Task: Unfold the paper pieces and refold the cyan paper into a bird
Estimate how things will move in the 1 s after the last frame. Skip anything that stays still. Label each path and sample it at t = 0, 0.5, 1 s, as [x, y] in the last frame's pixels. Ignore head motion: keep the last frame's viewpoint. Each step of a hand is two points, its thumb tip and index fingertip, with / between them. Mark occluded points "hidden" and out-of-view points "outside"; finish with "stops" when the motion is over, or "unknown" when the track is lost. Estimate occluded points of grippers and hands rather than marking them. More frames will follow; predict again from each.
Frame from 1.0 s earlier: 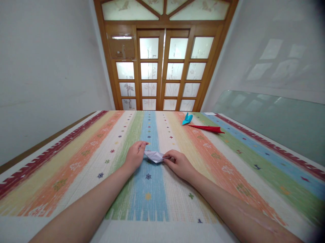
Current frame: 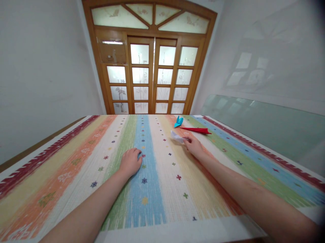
white origami paper: [178, 138] [184, 131] [187, 131]
right hand: [184, 140]/[181, 139] [189, 133]/[188, 131] [191, 133]/[190, 129]

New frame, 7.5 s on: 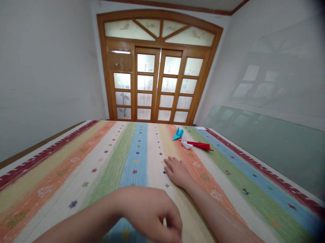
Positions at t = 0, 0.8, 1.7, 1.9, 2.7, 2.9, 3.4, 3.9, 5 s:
white origami paper: [186, 144] [186, 144] [185, 144] [183, 144] [149, 162] [150, 161] [152, 160] [151, 160] [146, 158]
right hand: [166, 168]/[165, 160] [167, 164]/[171, 156] [185, 151]/[190, 145] [184, 151]/[187, 148] [157, 162]/[157, 165] [158, 162]/[157, 163] [159, 162]/[158, 161] [162, 161]/[158, 157] [161, 159]/[159, 161]

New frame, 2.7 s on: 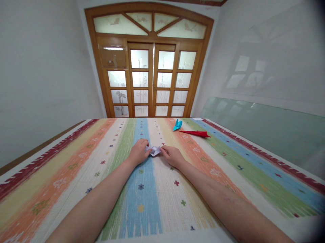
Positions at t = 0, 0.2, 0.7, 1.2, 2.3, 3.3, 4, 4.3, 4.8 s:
white origami paper: [154, 151] [155, 150] [157, 149] [155, 148] [151, 147] [151, 155] [153, 158] [153, 154] [146, 155]
left hand: [151, 149]/[150, 148] [150, 149]/[149, 150] [151, 147]/[150, 150] [149, 145]/[148, 148] [141, 140]/[141, 144] [155, 151]/[154, 148] [156, 156]/[156, 156] [154, 153]/[154, 153] [152, 150]/[152, 150]
right hand: [161, 150]/[161, 153] [162, 150]/[161, 152] [163, 150]/[162, 149] [165, 149]/[162, 145] [165, 147]/[163, 148] [161, 153]/[157, 153] [162, 151]/[158, 153] [164, 148]/[161, 149] [167, 147]/[164, 147]

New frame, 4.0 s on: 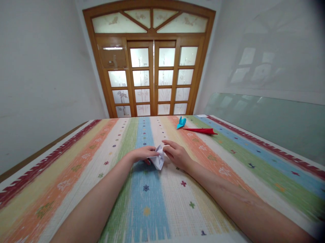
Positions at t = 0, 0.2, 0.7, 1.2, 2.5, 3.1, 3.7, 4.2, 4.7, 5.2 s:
white origami paper: [158, 158] [157, 154] [150, 155] [157, 153] [165, 143] [166, 143] [169, 141] [167, 140] [169, 145] [170, 149]
left hand: [161, 155]/[161, 156] [158, 152]/[158, 153] [156, 149]/[156, 150] [159, 145]/[158, 149] [157, 143]/[156, 147] [156, 148]/[156, 145] [159, 150]/[166, 146] [163, 150]/[164, 151] [167, 154]/[164, 154] [166, 151]/[168, 148]
right hand: [166, 151]/[163, 152] [169, 147]/[166, 149] [171, 146]/[168, 146] [163, 154]/[164, 151] [176, 141]/[175, 145] [177, 140]/[177, 144] [173, 140]/[173, 145] [171, 142]/[171, 142] [168, 144]/[166, 138] [169, 143]/[165, 145]

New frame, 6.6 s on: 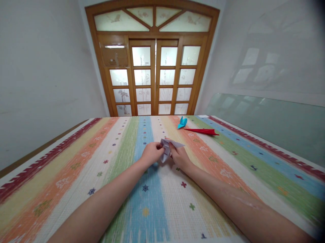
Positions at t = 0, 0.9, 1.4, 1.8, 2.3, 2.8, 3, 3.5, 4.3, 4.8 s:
white origami paper: [168, 149] [167, 145] [161, 146] [160, 142] [166, 136] [166, 139] [165, 139] [165, 140] [165, 138] [166, 142]
left hand: [164, 149]/[164, 152] [158, 143]/[157, 145] [151, 134]/[153, 137] unknown
right hand: [169, 144]/[164, 141] [174, 140]/[172, 137] [170, 141]/[167, 139] [170, 144]/[167, 140] [175, 137]/[174, 133] [175, 137]/[174, 137] [174, 138]/[173, 137] [174, 140]/[172, 138] stops

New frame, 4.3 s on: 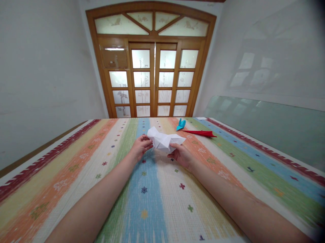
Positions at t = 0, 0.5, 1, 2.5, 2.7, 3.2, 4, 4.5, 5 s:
white origami paper: [164, 140] [165, 144] [164, 140] [168, 136] [170, 137] [166, 140] [159, 146] [161, 154] [164, 148]
left hand: [153, 141]/[149, 138] [154, 139]/[153, 142] [150, 137]/[150, 139] [153, 141]/[158, 142] [155, 142]/[159, 142] [149, 136]/[153, 137] [149, 140]/[150, 136] [152, 143]/[154, 140] [149, 141]/[150, 140]
right hand: [170, 144]/[168, 140] [170, 143]/[169, 141] [172, 141]/[170, 139] [167, 143]/[167, 138] [169, 141]/[173, 132] [173, 140]/[172, 136] [168, 146]/[171, 138] [168, 145]/[168, 136] [171, 142]/[169, 144]

